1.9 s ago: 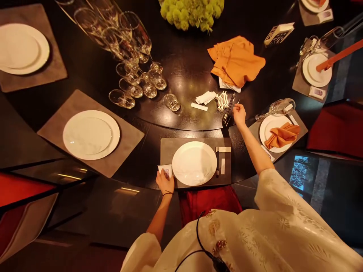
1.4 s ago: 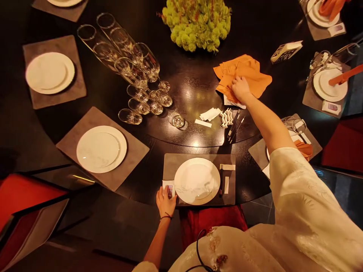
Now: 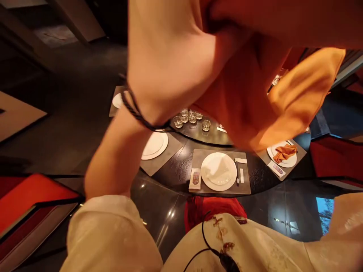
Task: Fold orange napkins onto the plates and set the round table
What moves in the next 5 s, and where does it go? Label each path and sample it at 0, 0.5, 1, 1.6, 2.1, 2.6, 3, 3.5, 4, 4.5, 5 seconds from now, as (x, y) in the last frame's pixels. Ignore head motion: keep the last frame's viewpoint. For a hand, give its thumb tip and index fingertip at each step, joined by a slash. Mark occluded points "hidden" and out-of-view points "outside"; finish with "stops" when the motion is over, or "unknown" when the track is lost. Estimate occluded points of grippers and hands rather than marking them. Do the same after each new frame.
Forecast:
orange cloth napkin: (261, 94) outside (59, 252) (153, 198) (132, 174) (115, 123) (108, 108) (162, 155) (162, 156) (161, 155) (156, 153)

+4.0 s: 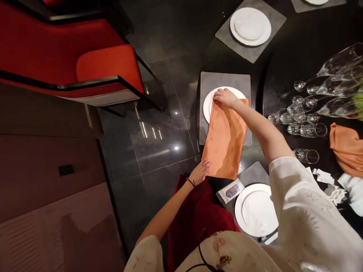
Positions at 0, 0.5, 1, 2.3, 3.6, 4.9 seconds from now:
orange cloth napkin: (225, 140) (225, 138) (223, 131) (224, 135) (221, 144) (220, 148)
left hand: (205, 171)/(211, 169) (204, 171)/(210, 171) (205, 170)/(210, 167) (204, 156)/(204, 156) (204, 152)/(204, 151) (201, 151)/(205, 151)
right hand: (218, 101)/(215, 102) (215, 100)/(216, 98) (207, 143)/(206, 134) (232, 162)/(230, 162) (233, 160)/(228, 156) (236, 159)/(230, 158)

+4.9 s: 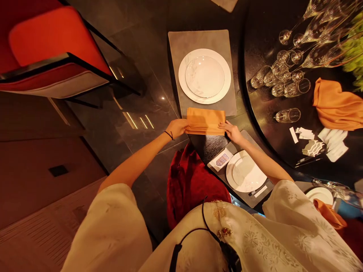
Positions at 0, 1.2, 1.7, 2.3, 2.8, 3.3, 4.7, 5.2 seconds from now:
orange cloth napkin: (205, 122) (209, 128) (212, 129) (216, 130) (213, 134) (209, 128) (203, 135) (248, 161)
left hand: (187, 128)/(191, 127) (205, 126)/(206, 129) (211, 124)/(211, 127) (208, 141)/(211, 130) (204, 141)/(208, 129) unknown

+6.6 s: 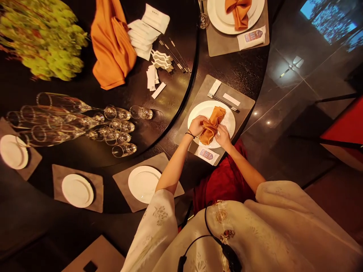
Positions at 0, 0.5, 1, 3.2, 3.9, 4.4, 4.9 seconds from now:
tall stemmed wine glass: hidden hidden (54, 122) (165, 102) stops
small clear glass pitcher: (141, 113) (141, 113) (141, 113) (199, 90) (202, 90) hidden hidden
pair of dark chopsticks: (172, 56) (172, 56) (172, 56) (172, 56) (172, 56) (172, 56) (150, 114)
left hand: (206, 125)/(209, 125) (196, 127)/(198, 121) (92, 139)/(82, 139) (184, 106)/(184, 105) (152, 133)/(142, 141) (128, 150)/(120, 153) (98, 158)/(103, 156)
right hand: (215, 134)/(211, 128) (225, 134)/(221, 130) (158, 116)/(150, 102) (205, 97)/(197, 84) (170, 57)/(175, 51) (163, 93)/(162, 90) unknown

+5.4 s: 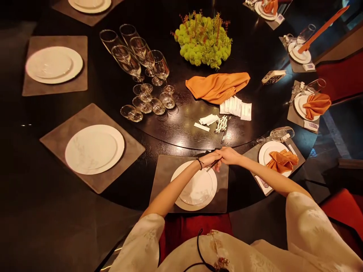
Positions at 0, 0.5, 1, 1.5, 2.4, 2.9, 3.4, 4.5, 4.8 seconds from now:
pair of dark chopsticks: (214, 162) (216, 169) (218, 175) (219, 180) (214, 177) (221, 170) (222, 182) (215, 183) (215, 185)
white ceramic chopstick rest: hidden (224, 123) (227, 120) (225, 174) (226, 173) (225, 168) (223, 167) (222, 170) (222, 171)
left hand: (224, 153)/(218, 160) (174, 186)/(176, 188) (174, 189)/(172, 185) (179, 187)/(174, 182) (174, 186)/(169, 183) (210, 182)/(208, 176) (216, 171)/(219, 165) (212, 172)/(217, 169) (213, 171)/(216, 170)
right hand: (222, 154)/(217, 152) (229, 123)/(230, 123) (230, 121)/(232, 123) (224, 182)/(225, 177) (208, 183)/(213, 182) (220, 174)/(227, 173) (219, 192)/(222, 185) (215, 195)/(218, 184) (211, 148)/(208, 141)

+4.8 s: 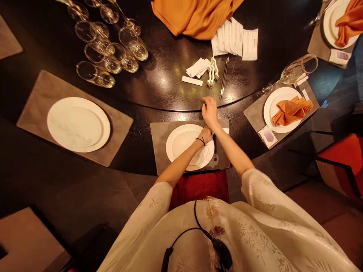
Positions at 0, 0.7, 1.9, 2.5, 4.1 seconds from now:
slim white toothpick packet: (192, 81) (226, 143) (219, 147) stops
white wet-wipe packet with purple label: (250, 45) (250, 45) (227, 117) (154, 160) hidden
left hand: (212, 133)/(216, 132) (190, 124)/(191, 118) (205, 133)/(207, 128) (165, 165)/(166, 156) unknown
right hand: (205, 106)/(202, 99) (226, 144)/(227, 146) (228, 119)/(227, 115) (213, 155)/(213, 151) unknown

